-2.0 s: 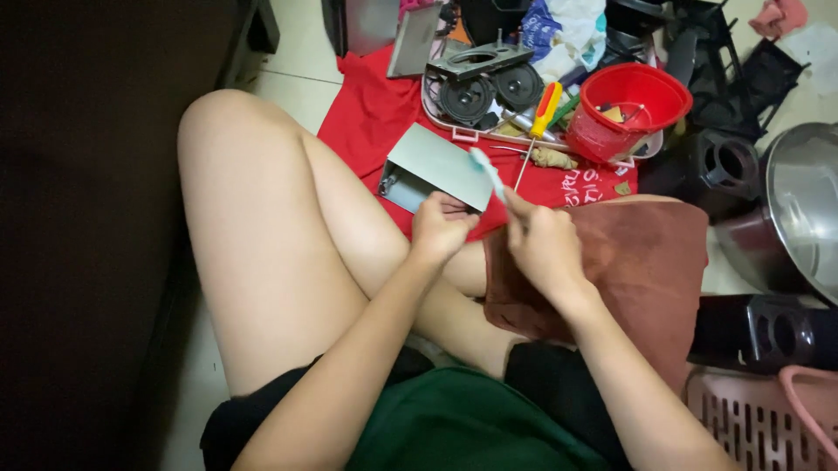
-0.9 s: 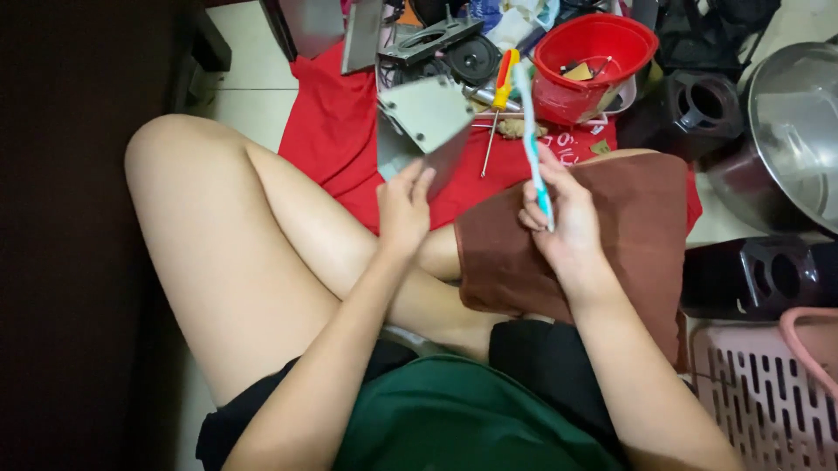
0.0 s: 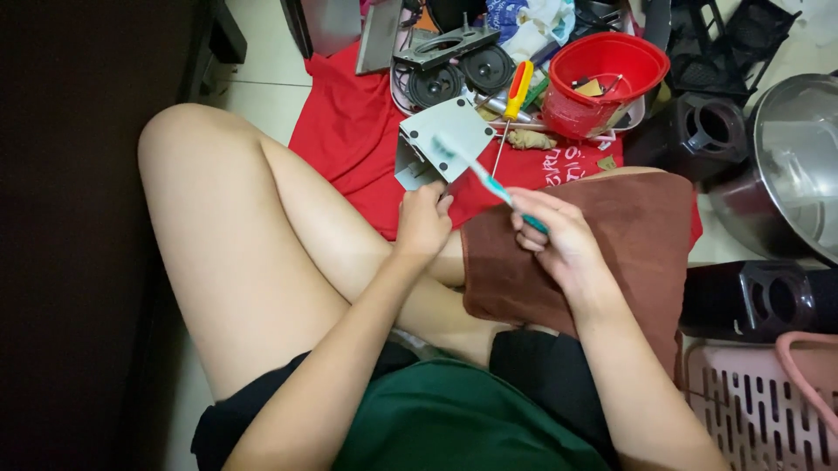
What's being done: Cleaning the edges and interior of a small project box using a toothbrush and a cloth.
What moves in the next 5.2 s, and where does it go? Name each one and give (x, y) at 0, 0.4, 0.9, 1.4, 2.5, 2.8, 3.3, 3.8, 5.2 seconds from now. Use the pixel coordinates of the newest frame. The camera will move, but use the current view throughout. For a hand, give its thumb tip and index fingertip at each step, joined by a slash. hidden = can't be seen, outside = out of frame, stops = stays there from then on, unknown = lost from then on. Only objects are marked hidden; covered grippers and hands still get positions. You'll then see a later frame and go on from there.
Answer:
grey plastic project box: (441, 147) (443, 147) (441, 148) (441, 147) (442, 148) (455, 155) (457, 158) (461, 158) (454, 140)
white and teal toothbrush: (490, 183) (503, 171) (492, 178) (490, 181) (484, 185) (487, 182) (487, 189) (507, 184) (539, 165)
left hand: (449, 198)/(446, 209) (448, 199)/(445, 209) (448, 200)/(446, 210) (447, 200)/(445, 211) (449, 201)/(447, 212) (448, 214)/(448, 209) (446, 216)/(451, 209) (449, 213)/(454, 208) (435, 113)/(440, 138)
right hand: (518, 197)/(510, 183) (524, 191)/(515, 178) (520, 193)/(512, 180) (519, 192)/(513, 179) (514, 195)/(507, 184) (520, 191)/(512, 179) (527, 200)/(524, 186) (537, 194)/(533, 181) (543, 188)/(543, 174)

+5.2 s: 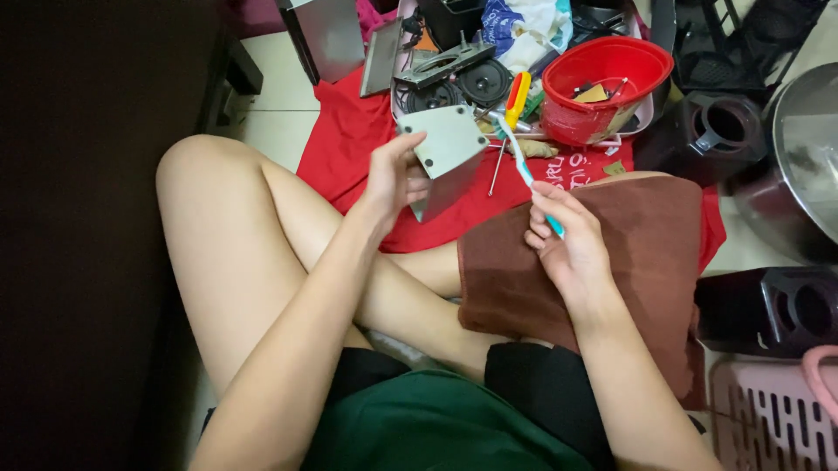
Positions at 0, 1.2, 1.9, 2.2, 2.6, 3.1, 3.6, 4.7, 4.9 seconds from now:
grey plastic project box: (443, 154) (423, 185) stops
white and teal toothbrush: (526, 174) (501, 214) (498, 202) (502, 211) (492, 203) (457, 167) (455, 156) (480, 186) (477, 191)
left hand: (420, 131)/(430, 153) (459, 227)/(450, 208) (455, 226)/(449, 210) (454, 228)/(448, 209) (453, 227)/(446, 206) (455, 227)/(447, 212) (454, 227)/(448, 211) (454, 226)/(445, 223) (456, 227)/(446, 223)
right hand: (531, 197)/(532, 182) (550, 182)/(529, 219) (546, 181)/(519, 211) (549, 182)/(526, 215) (541, 181)/(511, 208) (493, 153)/(469, 171) (436, 150)/(423, 153) (500, 192)/(486, 187) (504, 196)/(489, 191)

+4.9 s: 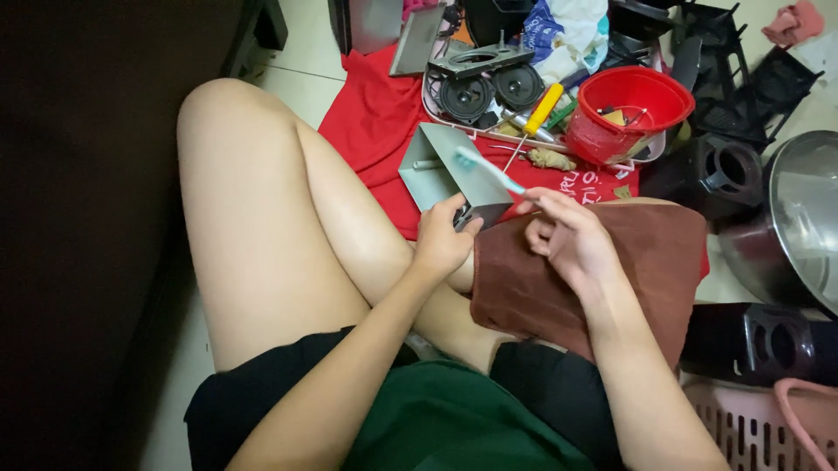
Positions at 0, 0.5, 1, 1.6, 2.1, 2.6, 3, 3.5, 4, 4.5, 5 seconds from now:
white and teal toothbrush: (517, 188) (528, 205) (532, 211) (547, 215) (544, 215) (533, 205) stops
right hand: (546, 197)/(528, 191) (569, 213)/(549, 204) (578, 222)/(558, 213) (595, 222)/(574, 216) (590, 226)/(569, 221) (575, 225)/(547, 208) (576, 225)/(549, 212) (576, 226)/(552, 216) (574, 227)/(552, 216) (571, 225)/(548, 214) (565, 225)/(544, 213)

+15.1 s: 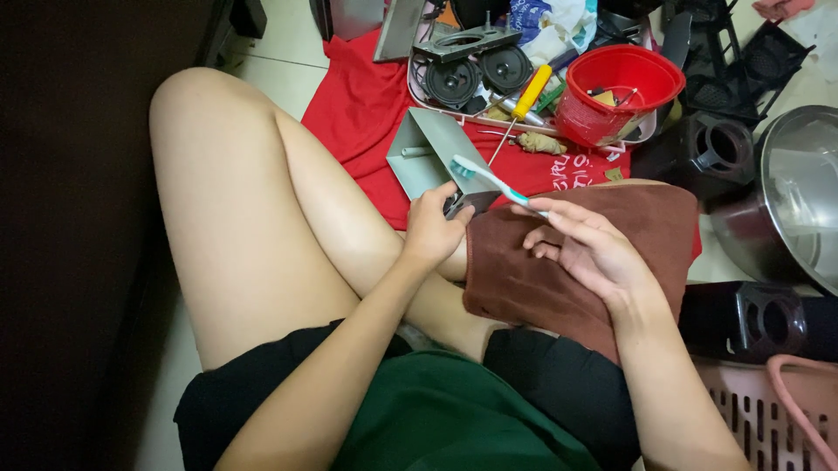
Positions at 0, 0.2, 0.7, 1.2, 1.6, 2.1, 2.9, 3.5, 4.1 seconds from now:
white and teal toothbrush: (515, 196) (526, 192) (515, 190) (506, 199) (491, 170) (499, 181) (508, 187) (508, 192) (502, 205)
right hand: (556, 214)/(533, 198) (558, 211)/(536, 193) (571, 211)/(533, 194) (523, 224)/(511, 204) (508, 183)/(497, 160) (515, 190)/(507, 174) (524, 200)/(515, 187) (525, 205)/(515, 190) (518, 218)/(507, 201)

